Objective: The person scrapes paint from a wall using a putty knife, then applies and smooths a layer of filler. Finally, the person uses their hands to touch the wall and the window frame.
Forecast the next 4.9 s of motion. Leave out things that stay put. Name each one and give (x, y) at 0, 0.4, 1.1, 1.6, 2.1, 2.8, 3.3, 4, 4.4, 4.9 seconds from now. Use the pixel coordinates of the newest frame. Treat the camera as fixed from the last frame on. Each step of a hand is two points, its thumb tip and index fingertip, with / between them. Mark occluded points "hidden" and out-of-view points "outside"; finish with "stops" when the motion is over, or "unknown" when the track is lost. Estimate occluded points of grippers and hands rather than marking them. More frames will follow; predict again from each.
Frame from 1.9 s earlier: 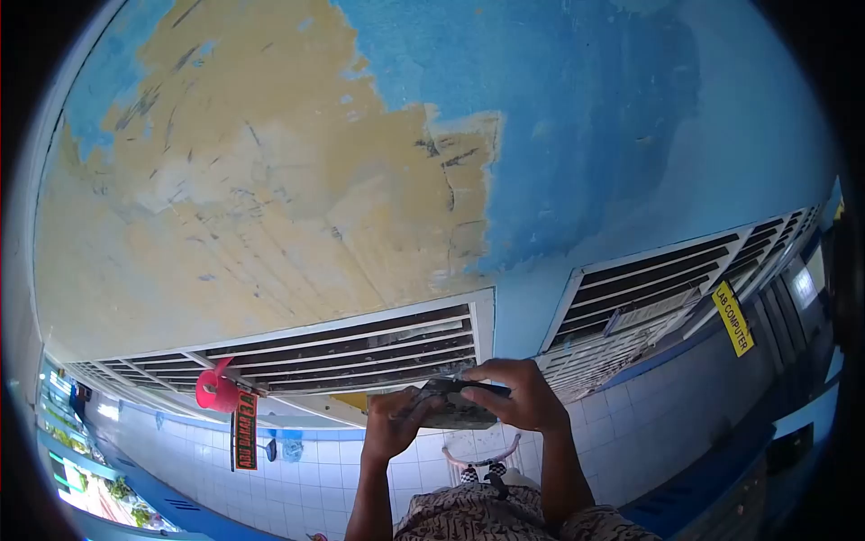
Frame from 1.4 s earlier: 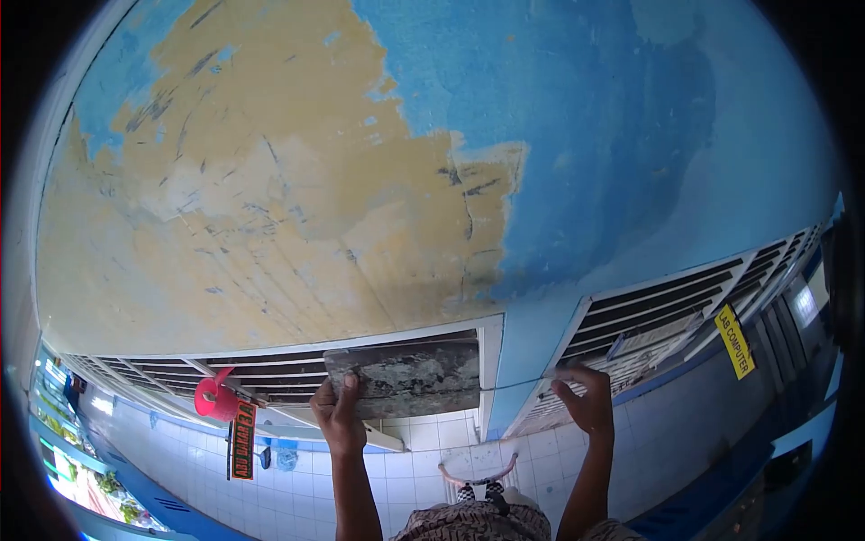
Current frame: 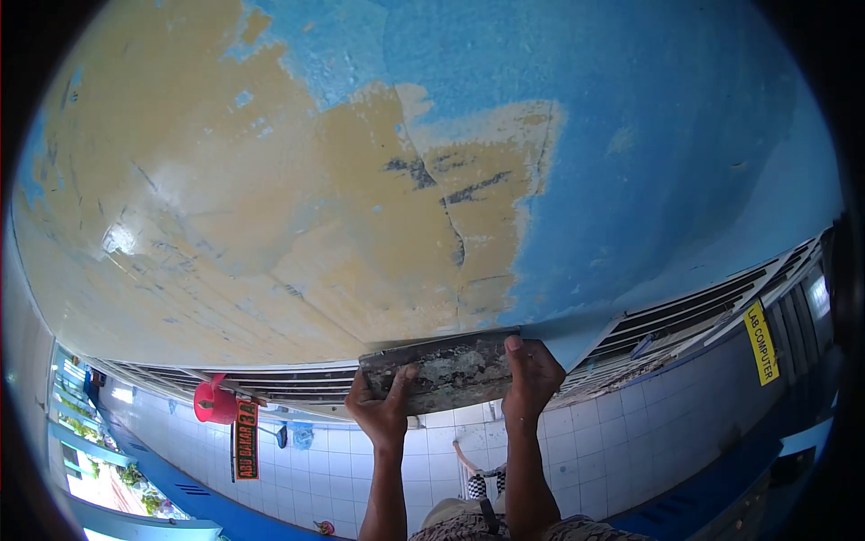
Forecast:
wide rectangular metal scraper: (441, 372) (439, 367) (446, 368) (443, 362) (448, 367) (451, 369) (447, 368) (447, 364) (443, 358) (442, 354)
left hand: (410, 366)/(395, 362) (409, 359)/(394, 356) (414, 358)/(399, 355) (411, 356)/(395, 354) (415, 360)/(401, 357) (418, 362)/(403, 362) (415, 363)/(400, 361) (414, 355)/(400, 352) (408, 350)/(394, 350) (405, 350)/(389, 345)
right hand: (512, 337)/(506, 349) (521, 330)/(513, 336) (523, 332)/(517, 340) (524, 326)/(519, 333) (523, 330)/(518, 338) (519, 342)/(516, 348) (522, 340)/(518, 349) (524, 333)/(521, 342) (526, 323)/(523, 329) (525, 326)/(522, 329)

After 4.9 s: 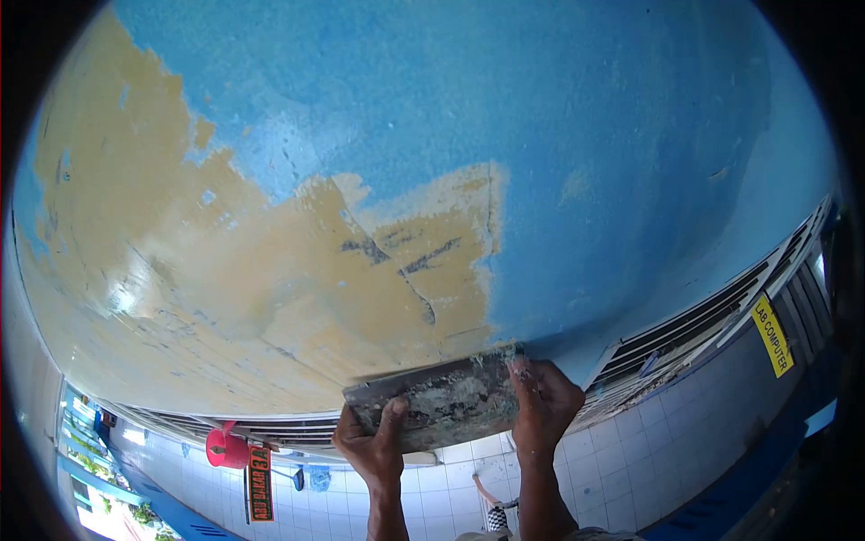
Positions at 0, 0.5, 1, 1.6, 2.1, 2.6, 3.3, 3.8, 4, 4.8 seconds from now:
wide rectangular metal scraper: (435, 402) (438, 411) (437, 411) (428, 396) (421, 389) (417, 390) (413, 378) (389, 346) (410, 379) (410, 377)
left hand: (399, 400)/(384, 395) (404, 405)/(390, 400) (405, 406)/(393, 402) (392, 392)/(380, 386) (378, 382)/(369, 378) (374, 380)/(365, 374) (360, 365)/(352, 360) (325, 348)/(324, 337) (353, 368)/(348, 359) (355, 359)/(348, 352)
right hand: (515, 368)/(514, 371) (514, 372)/(513, 377) (513, 375)/(512, 380) (515, 353)/(513, 356) (520, 335)/(514, 356) (521, 324)/(517, 344) (520, 308)/(521, 332) (515, 280)/(520, 323) (514, 308)/(519, 345) (525, 301)/(525, 332)

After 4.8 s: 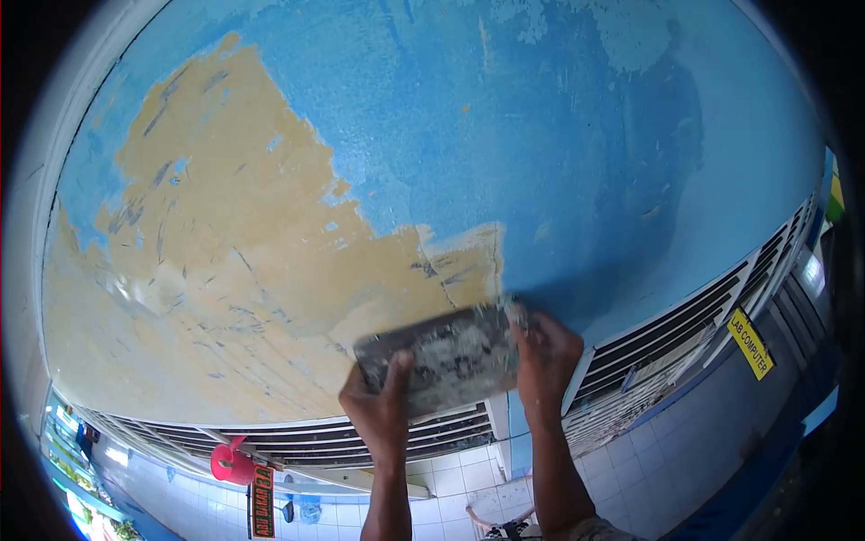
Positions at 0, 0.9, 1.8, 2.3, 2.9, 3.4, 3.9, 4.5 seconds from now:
wide rectangular metal scraper: (439, 360) (443, 327) (409, 313) (370, 284) (362, 298) (324, 281) (298, 259) (308, 280)
left hand: (401, 347)/(391, 346) (406, 323)/(396, 321) (363, 312)/(355, 306) (325, 288)/(324, 285) (312, 285)/(311, 280) (276, 277)/(282, 272) (247, 255)/(257, 253) (262, 274)/(262, 264)
right hand: (515, 305)/(516, 328) (529, 277)/(527, 300) (496, 246)/(503, 281) (467, 209)/(486, 248) (455, 220)/(477, 255) (413, 189)/(447, 222) (386, 163)/(420, 195) (392, 179)/(421, 211)

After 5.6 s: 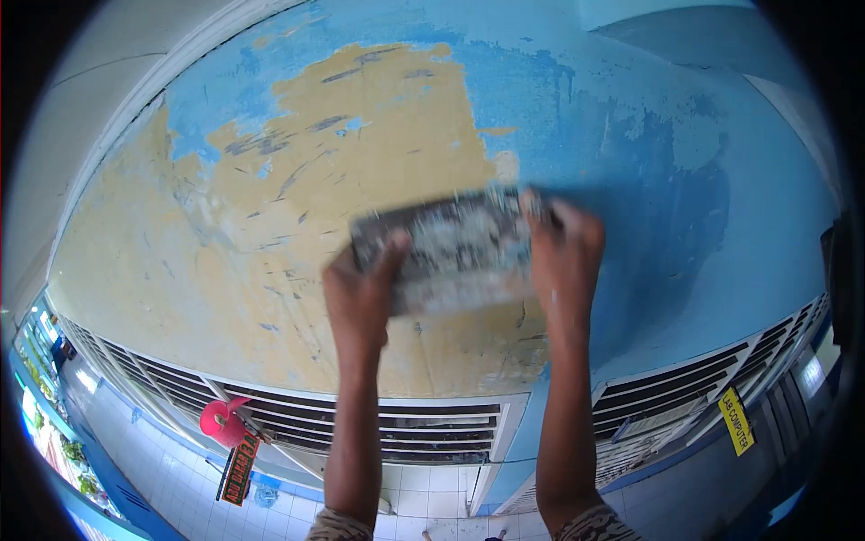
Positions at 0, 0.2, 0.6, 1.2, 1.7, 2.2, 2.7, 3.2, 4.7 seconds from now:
wide rectangular metal scraper: (445, 253) (452, 275) (461, 293) (465, 256) (469, 252) (453, 238) (436, 194) (433, 165) (451, 309)
left hand: (405, 238)/(389, 233) (414, 260)/(404, 263) (422, 273)/(413, 277) (429, 240)/(420, 240) (427, 229)/(418, 229) (412, 219)/(403, 215) (390, 174)/(375, 168) (383, 145)/(372, 146) (409, 298)/(401, 293)
right hand: (533, 201)/(548, 235) (536, 228)/(549, 264) (541, 240)/(554, 273) (553, 210)/(567, 245) (557, 200)/(569, 234) (547, 183)/(560, 216) (534, 145)/(551, 174) (534, 124)/(547, 149) (523, 257)/(534, 288)

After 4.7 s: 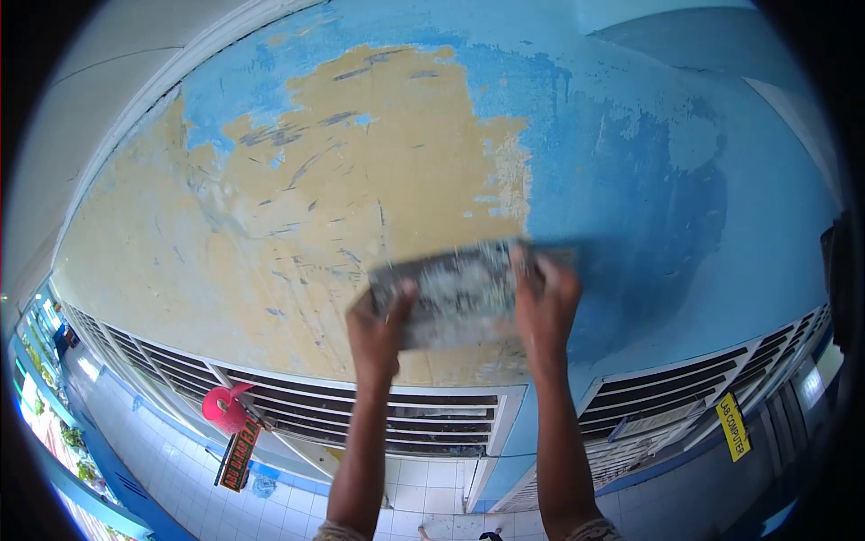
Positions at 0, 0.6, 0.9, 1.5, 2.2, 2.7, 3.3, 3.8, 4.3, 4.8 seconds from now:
wide rectangular metal scraper: (450, 296) (433, 260) (431, 264) (429, 267) (434, 264) (438, 432) (420, 492) (449, 487) (459, 481) (529, 434)
left hand: (411, 285)/(403, 281) (393, 249)/(390, 249) (388, 252)/(383, 248) (385, 252)/(379, 246) (396, 252)/(391, 255) (413, 425)/(403, 424) (405, 486)/(397, 487) (437, 482)/(427, 478) (457, 478)/(445, 474) (466, 458)/(449, 433)
right hand: (519, 249)/(530, 279) (510, 215)/(523, 245) (506, 213)/(519, 245) (501, 210)/(518, 242) (511, 214)/(528, 250) (495, 417)/(503, 398) (465, 524)/(474, 509) (455, 509)/(473, 469) (444, 510)/(464, 468) (529, 445)/(558, 423)

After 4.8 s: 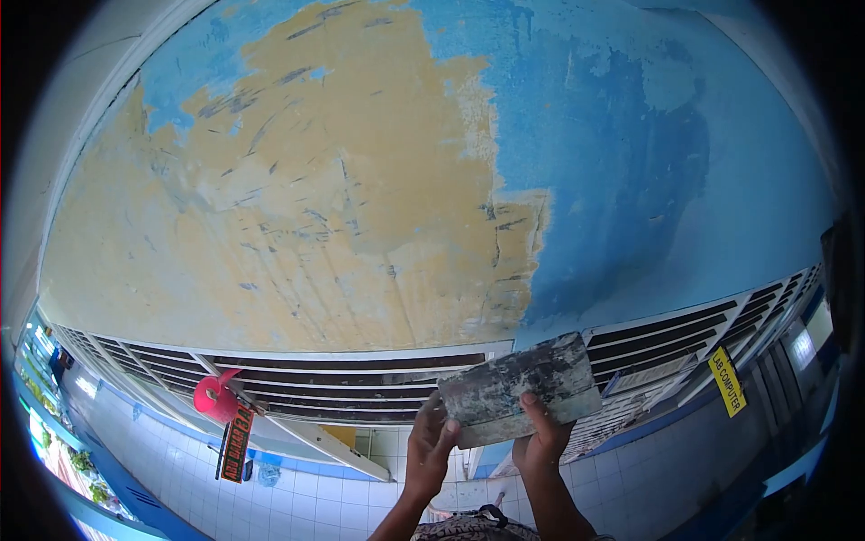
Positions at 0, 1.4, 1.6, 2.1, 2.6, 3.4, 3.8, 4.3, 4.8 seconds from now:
wide rectangular metal scraper: (519, 391) (512, 204) (512, 196) (502, 195) (501, 152) (513, 74) (509, 38) (498, 39) (474, 2)
left hand: (456, 420)/(436, 395) (453, 184)/(463, 192) (453, 176)/(464, 186) (438, 173)/(452, 187) (429, 130)/(443, 150) (420, 42)/(438, 62) (416, 15)/(431, 38) (400, 11)/(419, 28) outside/(389, 8)
right hand: (520, 403)/(549, 377) (474, 215)/(472, 172) (474, 208)/(473, 166) (465, 208)/(458, 165) (462, 169)/(453, 121) (469, 101)/(451, 40) (460, 61)/(439, 5) (436, 50)/(421, 11) (402, 24)/outside

